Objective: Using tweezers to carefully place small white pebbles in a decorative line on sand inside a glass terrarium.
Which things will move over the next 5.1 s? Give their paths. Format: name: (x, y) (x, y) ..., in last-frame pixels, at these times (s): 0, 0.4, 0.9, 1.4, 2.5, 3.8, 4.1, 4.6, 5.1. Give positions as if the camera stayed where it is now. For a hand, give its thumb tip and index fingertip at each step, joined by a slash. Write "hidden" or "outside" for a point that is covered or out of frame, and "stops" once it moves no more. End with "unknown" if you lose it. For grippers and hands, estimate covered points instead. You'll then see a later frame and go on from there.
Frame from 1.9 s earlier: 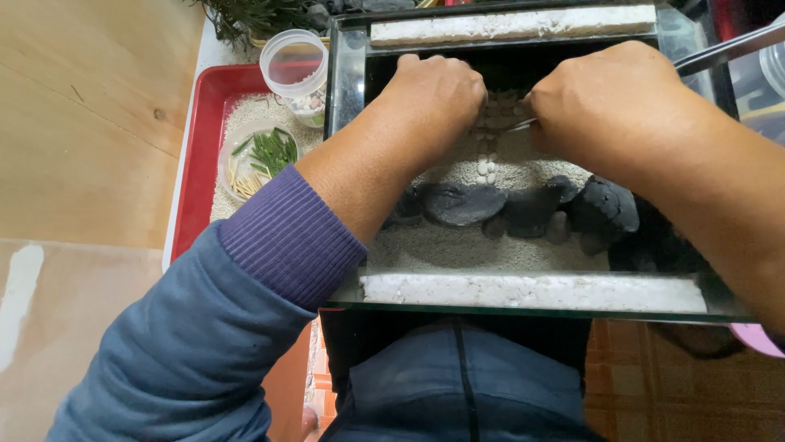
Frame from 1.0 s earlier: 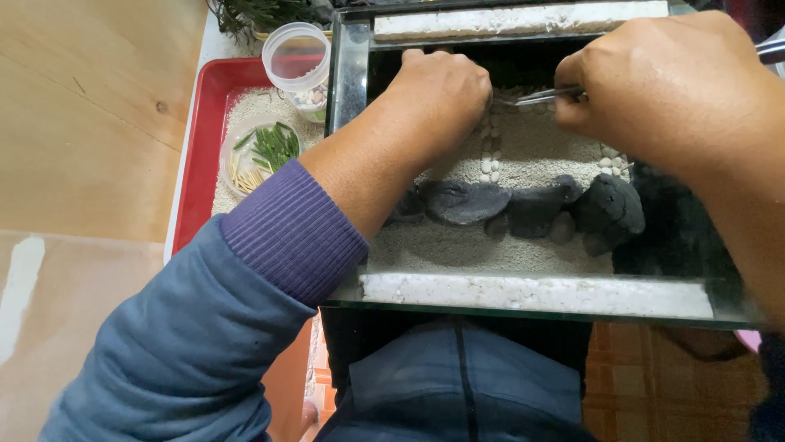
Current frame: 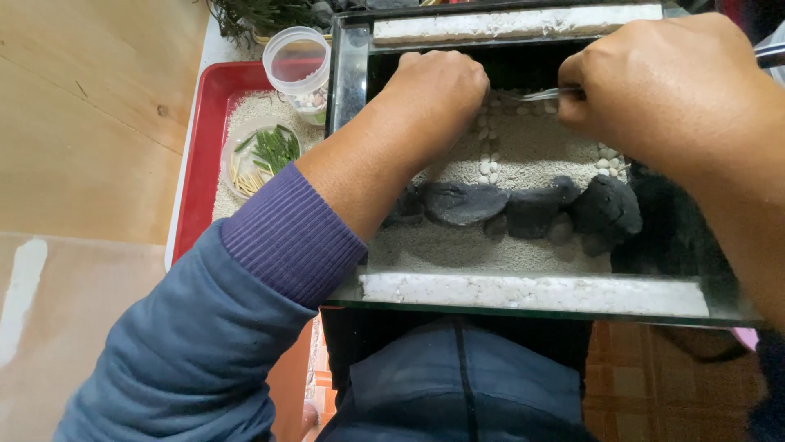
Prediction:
long curved metal tweezers: (549, 93) (549, 93) (548, 94) (550, 94) (556, 96) (550, 95) (552, 97) (551, 105) (523, 122)
left hand: (443, 107)/(462, 106) (434, 137)/(452, 121) (432, 145)/(454, 120) (425, 140)/(450, 116) (201, 209)/(202, 214) (257, 165)/(251, 171) (222, 156)/(230, 135) (464, 113)/(468, 98) (477, 130)/(462, 118)
right hand: (582, 92)/(596, 105) (575, 95)/(593, 106) (575, 95)/(594, 109) (578, 93)/(598, 109) (569, 101)/(597, 110) (576, 101)/(599, 111) (574, 104)/(596, 111) (572, 111)/(594, 117) (557, 125)/(571, 130)

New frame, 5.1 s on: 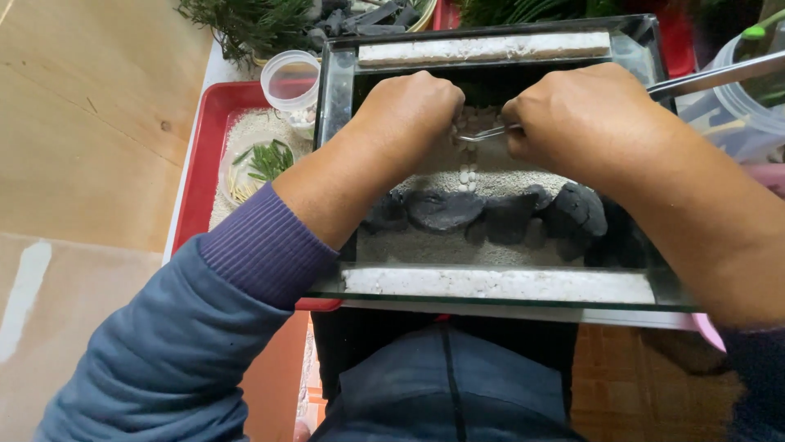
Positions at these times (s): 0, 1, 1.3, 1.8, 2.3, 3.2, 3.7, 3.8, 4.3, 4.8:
left hand: (454, 139)/(441, 129) (429, 117)/(439, 117) (418, 134)/(435, 136) (417, 136)/(439, 136) (423, 141)/(442, 141) (422, 142)/(443, 140) (421, 145)/(444, 130) (422, 146)/(448, 134) (426, 143)/(445, 141) (426, 145)/(445, 145)
right hand: (524, 134)/(538, 139) (520, 128)/(531, 142) (522, 126)/(529, 139) (521, 131)/(528, 145) (519, 133)/(531, 148) (521, 137)/(525, 151) (515, 143)/(526, 152) (514, 138)/(524, 150) (518, 137)/(528, 152) (512, 145)/(530, 158)

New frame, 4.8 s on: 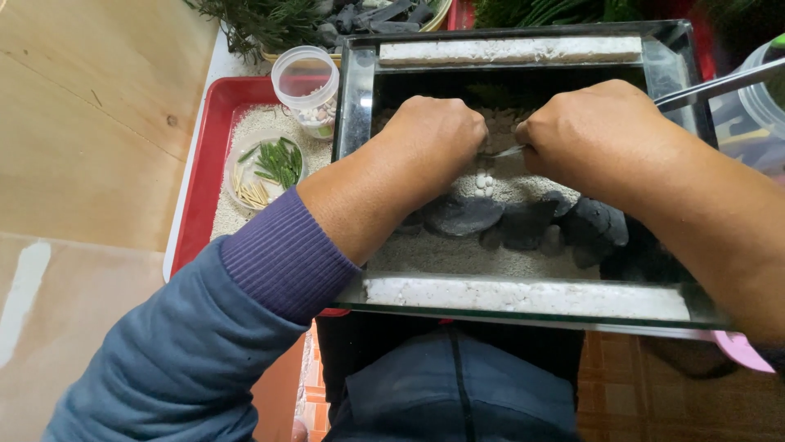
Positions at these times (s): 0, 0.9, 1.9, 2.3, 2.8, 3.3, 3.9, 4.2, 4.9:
long curved metal tweezers: (513, 151) (515, 150) (536, 127) (535, 127) (536, 126) (536, 127) (533, 134) (525, 144) (513, 148)
right hand: (535, 151)/(554, 165) (543, 145)/(559, 157) (563, 129)/(576, 141) (565, 129)/(574, 142) (565, 128)/(573, 140) (564, 132)/(576, 141) (559, 138)/(578, 148) (548, 147)/(561, 147) (546, 143)/(553, 162)

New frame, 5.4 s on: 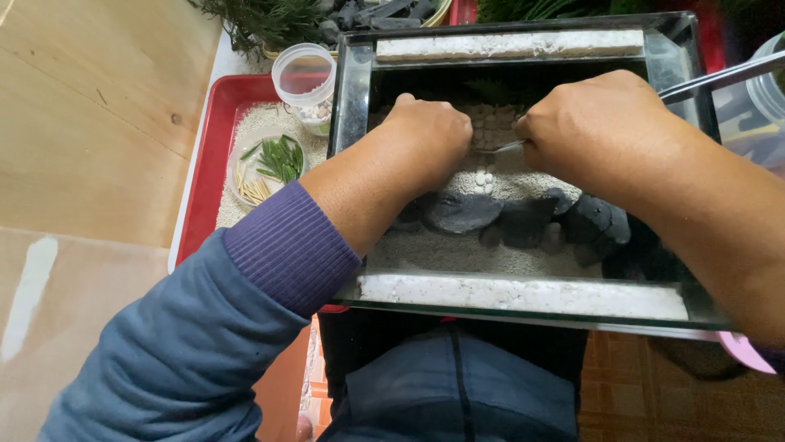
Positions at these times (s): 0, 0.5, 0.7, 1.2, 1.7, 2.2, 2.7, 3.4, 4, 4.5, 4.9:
long curved metal tweezers: (513, 146) (514, 145) (517, 147) (525, 137) (527, 133) (526, 135) (527, 135) (528, 133) (514, 147) stops
left hand: (446, 159)/(457, 144) (443, 156)/(454, 130) (443, 152)/(461, 137) (456, 156)/(462, 148) (453, 150)/(460, 146) (439, 156)/(457, 146) (444, 156)/(460, 142) (428, 158)/(454, 149) (435, 159)/(456, 145) (434, 152)/(456, 147) (442, 157)/(456, 132)
right hand: (546, 143)/(553, 158) (549, 144)/(560, 161) (527, 153)/(556, 160) (556, 143)/(567, 151) (554, 136)/(572, 145) (555, 140)/(570, 146) (558, 136)/(572, 145) (558, 137)/(571, 143) (536, 149)/(564, 164) (556, 142)/(569, 166) (549, 144)/(565, 163)

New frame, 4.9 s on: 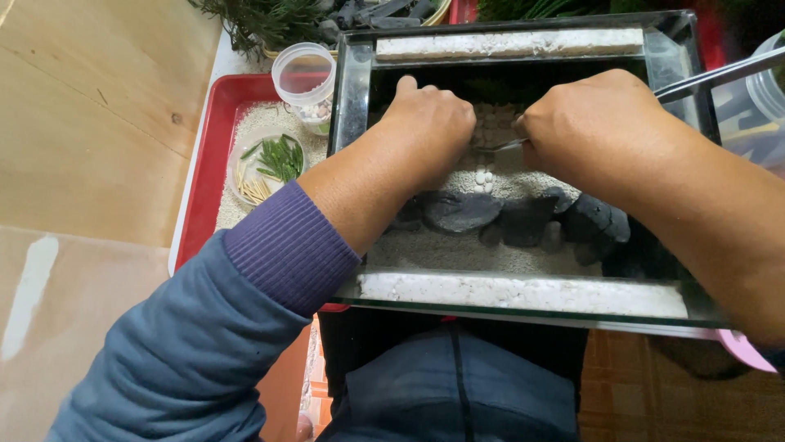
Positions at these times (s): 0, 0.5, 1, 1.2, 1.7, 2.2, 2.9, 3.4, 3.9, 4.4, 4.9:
long curved metal tweezers: (513, 145) (512, 147) (517, 138) (516, 140) (516, 140) (516, 139) (517, 140) (521, 106) (555, 88) (569, 90) (583, 101)
left hand: (442, 156)/(456, 132) (444, 155)/(451, 141) (437, 156)/(452, 133) (450, 167)/(454, 144) (443, 168)/(452, 154) (435, 163)/(448, 147) (439, 162)/(451, 148) (427, 128)/(443, 131) (440, 84)/(437, 79) (398, 132)/(415, 118) (251, 137)/(261, 168)
right hand: (548, 143)/(564, 162) (525, 150)/(557, 160) (548, 131)/(565, 147) (546, 134)/(565, 149) (551, 131)/(566, 149) (550, 131)/(567, 151) (551, 135)/(567, 152) (554, 102)/(570, 121) (582, 89)/(606, 112) (594, 102)/(580, 71) (603, 119)/(588, 85)

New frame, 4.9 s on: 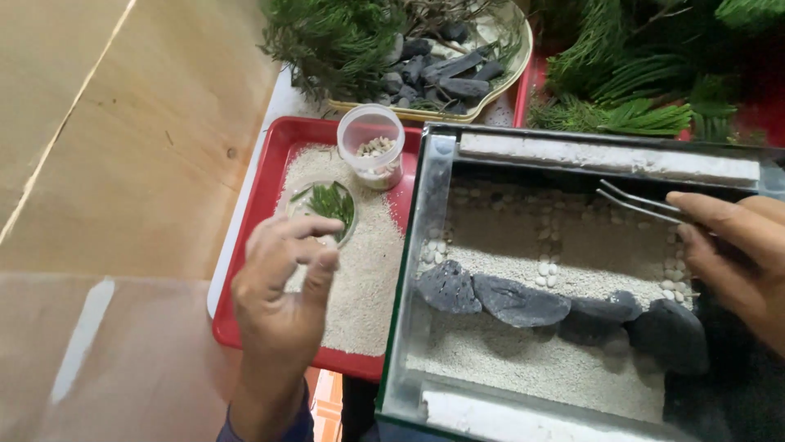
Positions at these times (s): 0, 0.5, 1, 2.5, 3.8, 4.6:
long curved metal tweezers: (662, 211) (670, 181) (657, 194) (650, 229) (581, 264) (582, 256)
left hand: (332, 254)/(331, 272) (279, 269)/(282, 262) (276, 218)/(280, 211) (501, 223)/(514, 234) (525, 239)/(527, 258) (521, 246)/(527, 246)
right hand: (684, 236)/(670, 196) (682, 200)/(679, 174) (678, 214)/(686, 185) (699, 233)/(724, 274) (605, 263)/(620, 285) (620, 256)/(641, 274)

